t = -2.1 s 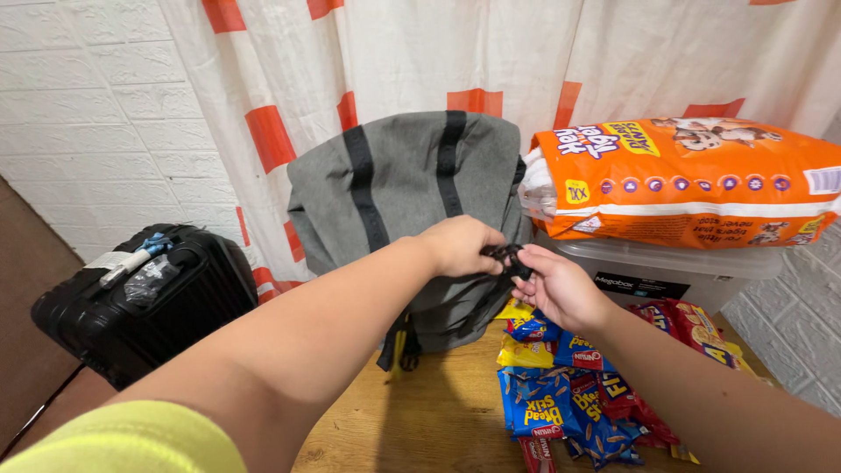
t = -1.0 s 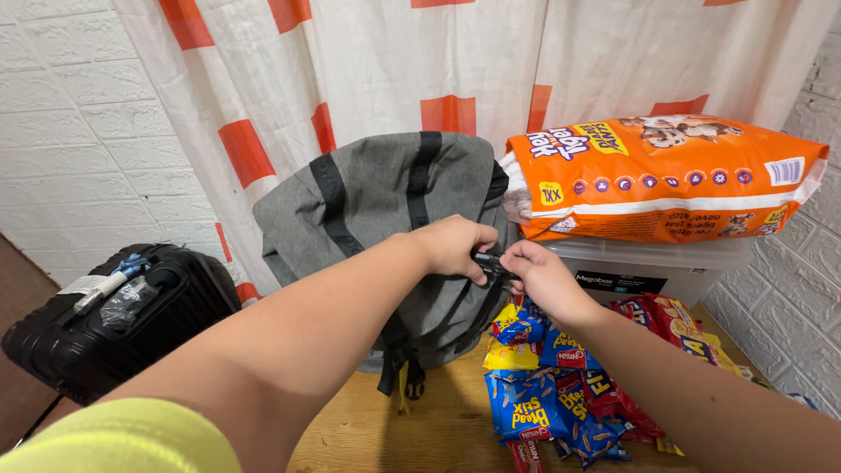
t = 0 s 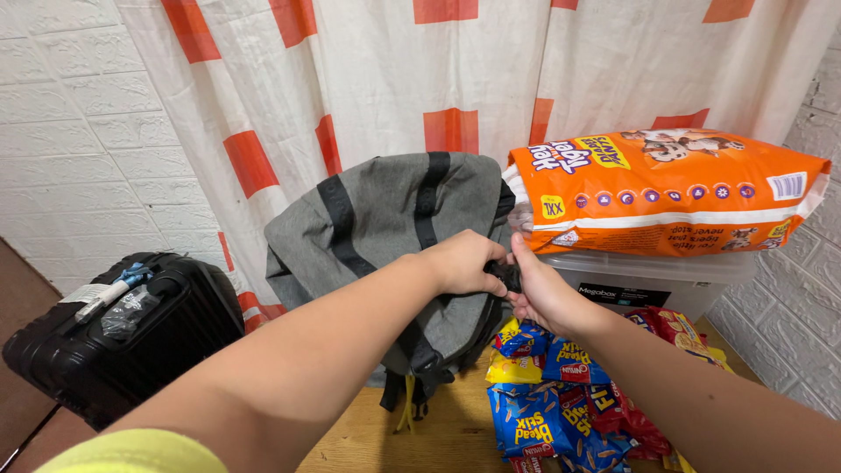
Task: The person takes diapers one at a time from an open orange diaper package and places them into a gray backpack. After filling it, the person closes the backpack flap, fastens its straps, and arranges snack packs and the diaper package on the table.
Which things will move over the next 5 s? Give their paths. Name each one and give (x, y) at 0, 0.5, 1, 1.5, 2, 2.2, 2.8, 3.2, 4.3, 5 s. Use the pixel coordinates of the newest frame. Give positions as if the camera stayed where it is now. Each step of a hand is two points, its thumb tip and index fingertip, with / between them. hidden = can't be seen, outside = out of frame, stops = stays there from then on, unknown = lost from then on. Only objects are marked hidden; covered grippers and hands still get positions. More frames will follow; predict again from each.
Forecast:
gray backpack: (392, 263) (396, 263) (397, 228) (412, 242) (411, 245) (407, 246) (411, 252) stops
left hand: (499, 297)/(499, 268) (466, 275)/(464, 242) (397, 258)/(388, 272) (401, 289)/(384, 264) (409, 294)/(411, 275) (438, 301)/(439, 271) (401, 289)/(401, 300) (415, 332)/(403, 317) (413, 308)/(415, 311) (410, 300)/(415, 308)
right hand: (518, 236)/(503, 265) (504, 259)/(502, 257) (509, 179)/(509, 180) (496, 234)/(499, 230) (491, 258)/(497, 254) (494, 261)/(498, 257) (491, 268)/(499, 264) (428, 270)/(426, 263) (414, 250)/(426, 247) (409, 257)/(427, 260)

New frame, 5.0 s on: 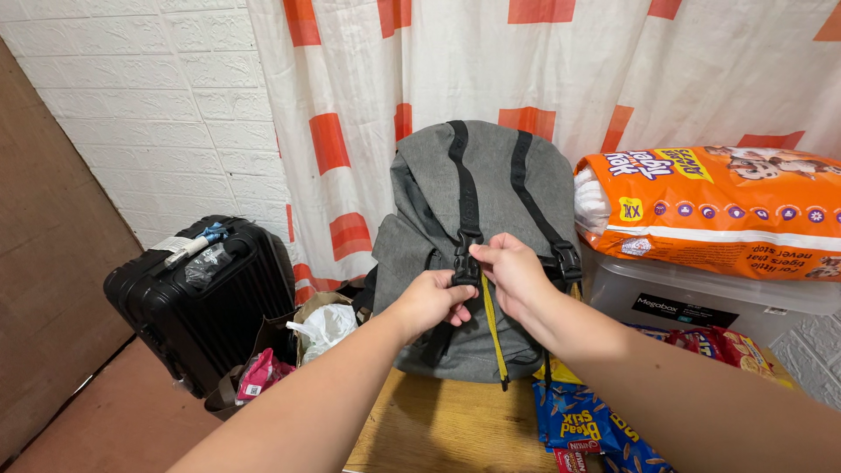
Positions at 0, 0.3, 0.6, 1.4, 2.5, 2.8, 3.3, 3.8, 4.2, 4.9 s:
gray backpack: (478, 247) (478, 244) (478, 248) (475, 249) (476, 262) (475, 257) (482, 236) (470, 227) (472, 232) (466, 217)
left hand: (471, 289)/(474, 297) (473, 289)/(476, 298) (473, 293)/(473, 302) (471, 283)/(471, 292) (419, 218)/(403, 218) (425, 232)/(405, 228) (403, 208)/(411, 204) (402, 212)/(416, 224) (410, 217)/(427, 241) (436, 207)/(400, 189)
right hand: (474, 247)/(492, 252) (476, 250)/(496, 256) (477, 252)/(495, 259) (472, 259)/(491, 259) (534, 212)/(563, 207) (555, 233)/(571, 204) (541, 150)/(526, 134) (531, 215)/(548, 189) (514, 250)/(530, 217) (513, 194)/(512, 190)

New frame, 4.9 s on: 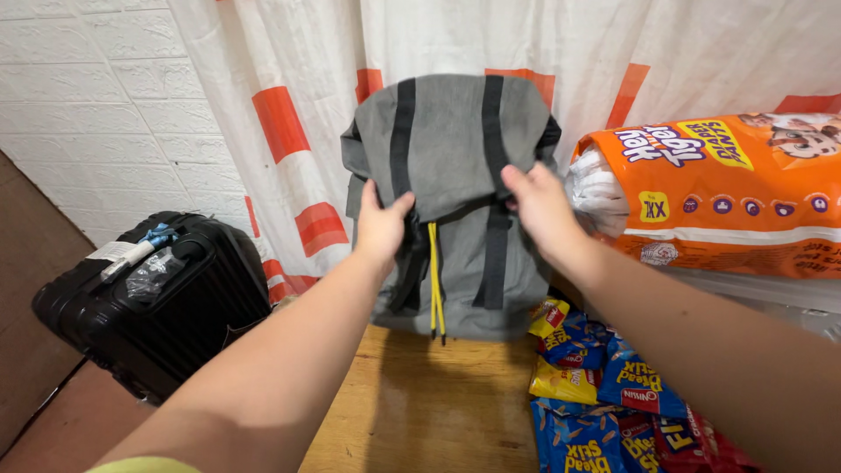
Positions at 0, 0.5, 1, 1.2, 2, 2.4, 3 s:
orange diaper package: (723, 197) (723, 197) (723, 197) (723, 197) (723, 197) (723, 197) (791, 204)
yellow snack pack: (548, 317) (548, 317) (531, 339) (551, 318) (664, 338) (669, 344) (669, 344)
left hand: (414, 197)/(372, 174) (468, 337)/(476, 284) (461, 331)/(470, 285) (463, 336)/(471, 286) (536, 360)/(526, 307) (584, 258)/(585, 271) (550, 178)/(568, 205)
right hand: (505, 177)/(505, 172) (543, 245)/(549, 237) (533, 383)/(525, 370) (541, 367)/(541, 349) (687, 376)/(680, 362) (697, 286)/(720, 259) (609, 291)/(600, 212)

